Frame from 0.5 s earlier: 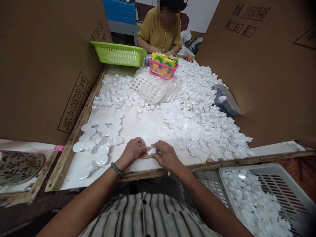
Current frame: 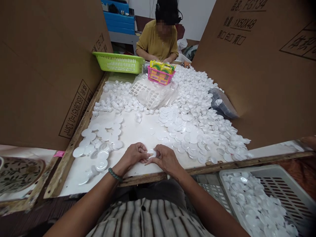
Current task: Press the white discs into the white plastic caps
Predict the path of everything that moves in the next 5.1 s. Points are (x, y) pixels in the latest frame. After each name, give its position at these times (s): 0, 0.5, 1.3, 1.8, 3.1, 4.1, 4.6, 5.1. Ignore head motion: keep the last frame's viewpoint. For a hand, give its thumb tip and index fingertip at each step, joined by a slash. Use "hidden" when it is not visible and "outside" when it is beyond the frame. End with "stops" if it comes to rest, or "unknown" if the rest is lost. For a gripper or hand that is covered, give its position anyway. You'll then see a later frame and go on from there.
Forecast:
white plastic cap: (151, 154) (150, 152) (129, 150) (115, 148) stops
white plastic cap: hidden hidden hidden hidden (140, 141) (150, 151) (151, 152) (150, 153)
small white disc: hidden hidden (136, 119) (137, 116) (140, 140) hidden hidden hidden
left hand: (153, 154)/(146, 150) (152, 154)/(146, 151) (123, 148)/(121, 145) (142, 147)/(142, 134) (139, 145)/(138, 134) (148, 146)/(147, 146) (151, 149)/(145, 148) (151, 150)/(145, 150)
right hand: (148, 158)/(156, 156) (151, 155)/(154, 154) (143, 143)/(137, 142) (139, 119)/(141, 121) (148, 140)/(146, 146) (151, 154)/(149, 147) (148, 155)/(150, 152) (151, 154)/(150, 150)

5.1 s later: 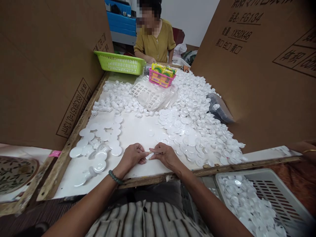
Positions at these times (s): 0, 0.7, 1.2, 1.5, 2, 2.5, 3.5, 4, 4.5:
white plastic cap: (150, 155) (136, 149) (126, 144) stops
white plastic cap: hidden (145, 151) (146, 145) (147, 144) (148, 143) (147, 143) (146, 144) (148, 144) (151, 147)
left hand: (151, 152)/(144, 151) (143, 153)/(145, 149) (143, 147)/(146, 141) (148, 145)/(150, 139) (148, 146)/(149, 142) (147, 147)/(146, 138) (146, 146)/(145, 135) (149, 147)/(149, 140) (152, 143)/(148, 143)
right hand: (151, 156)/(149, 152) (161, 141)/(159, 139) (149, 138)/(148, 140) (144, 115)/(139, 114) (149, 118)/(148, 120) (154, 142)/(151, 144) (151, 144)/(146, 140) (151, 142)/(150, 140) (153, 149)/(149, 144)

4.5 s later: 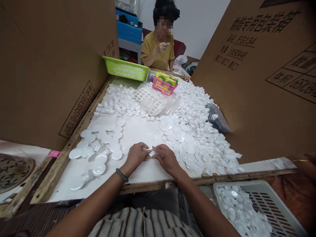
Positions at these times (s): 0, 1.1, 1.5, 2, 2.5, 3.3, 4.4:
left hand: (153, 149)/(149, 149) (154, 153)/(147, 150) (153, 153)/(148, 151) (152, 151)/(149, 150) (149, 152)/(146, 151) (147, 151)/(143, 150) (144, 142)/(142, 138)
right hand: (154, 155)/(151, 150) (153, 157)/(154, 157) (152, 159)/(152, 155) (153, 156)/(151, 151) (152, 153)/(150, 149) (147, 153)/(147, 153) (167, 139)/(165, 136)

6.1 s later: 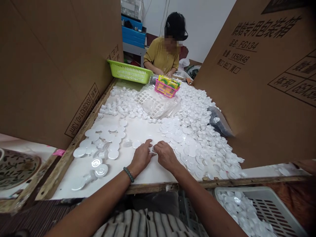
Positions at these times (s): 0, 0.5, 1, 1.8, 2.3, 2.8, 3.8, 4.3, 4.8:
white plastic cap: (153, 149) (155, 153) (154, 153) (155, 157) (153, 156) (128, 145) stops
left hand: (152, 153)/(153, 141) (155, 149)/(152, 151) (154, 149)/(150, 151) (156, 153)/(150, 153) (155, 158)/(154, 155) (150, 152)/(149, 146) (148, 152)/(150, 150) (149, 150)/(151, 148) (149, 151)/(150, 146)
right hand: (158, 150)/(155, 154) (156, 154)/(155, 147) (154, 155)/(155, 153) (154, 157)/(156, 155) (162, 153)/(162, 152) (171, 143)/(167, 145) (151, 139)/(150, 141) (159, 124)/(157, 126) (155, 129)/(154, 131)

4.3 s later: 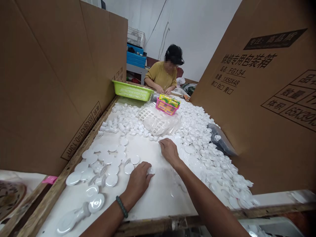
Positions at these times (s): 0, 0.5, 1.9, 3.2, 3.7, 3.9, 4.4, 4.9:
white plastic cap: (151, 170) (149, 170) (152, 179) (151, 178) (154, 174) hidden hidden hidden
left hand: (150, 173)/(152, 171) (151, 174)/(151, 168) (152, 173)/(151, 170) (151, 173)/(146, 174) (153, 179)/(152, 174) (150, 180)/(153, 175) (140, 172)/(143, 167) (141, 171)/(142, 167)
right hand: (160, 143)/(158, 145) (156, 148)/(156, 151) (157, 173)/(154, 165) (151, 181)/(155, 180) (163, 177)/(161, 172) (159, 173)/(156, 175) (135, 137)/(132, 131) (150, 147)/(149, 144)

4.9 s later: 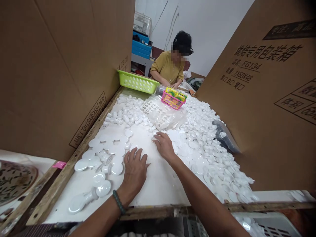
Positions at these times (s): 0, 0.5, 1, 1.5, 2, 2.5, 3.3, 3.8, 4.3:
white plastic cap: hidden (159, 165) (158, 164) (157, 165) (159, 169) (157, 169) (152, 168) (143, 164) (135, 159)
left hand: (146, 162)/(147, 158) (161, 169)/(161, 161) (157, 167)/(159, 157) (158, 168)/(160, 162) (159, 166)/(156, 164) (158, 166)/(153, 164) (151, 163)/(148, 164) (144, 161)/(145, 159) (153, 170)/(155, 163)
right hand: (155, 139)/(154, 137) (172, 158)/(169, 159) (164, 166)/(158, 168) (162, 166)/(156, 167) (160, 171)/(158, 161) (158, 168)/(160, 171) (161, 159)/(160, 156) (163, 153)/(159, 150) (164, 150)/(163, 153)

